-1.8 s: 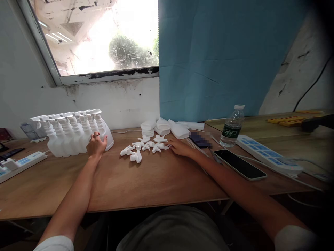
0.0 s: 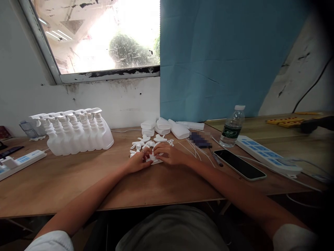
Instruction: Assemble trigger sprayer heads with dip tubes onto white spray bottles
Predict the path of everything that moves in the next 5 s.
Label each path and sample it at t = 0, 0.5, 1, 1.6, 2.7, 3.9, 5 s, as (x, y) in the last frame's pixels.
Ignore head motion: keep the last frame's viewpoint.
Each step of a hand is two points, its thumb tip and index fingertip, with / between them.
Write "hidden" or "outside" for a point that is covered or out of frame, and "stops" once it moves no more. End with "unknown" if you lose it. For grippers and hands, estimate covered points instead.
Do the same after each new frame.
white trigger sprayer head: (154, 159) (152, 159) (152, 159) (154, 160) (157, 161) (155, 162) (147, 129)
thin white dip tube: hidden hidden hidden (195, 157) (161, 125) (155, 139) (148, 107)
left hand: (152, 162)/(152, 154) (152, 164)/(152, 158) (152, 164)/(152, 159) (151, 165)/(153, 157) (153, 166)/(158, 155) (154, 167)/(158, 156) (150, 128)/(148, 124)

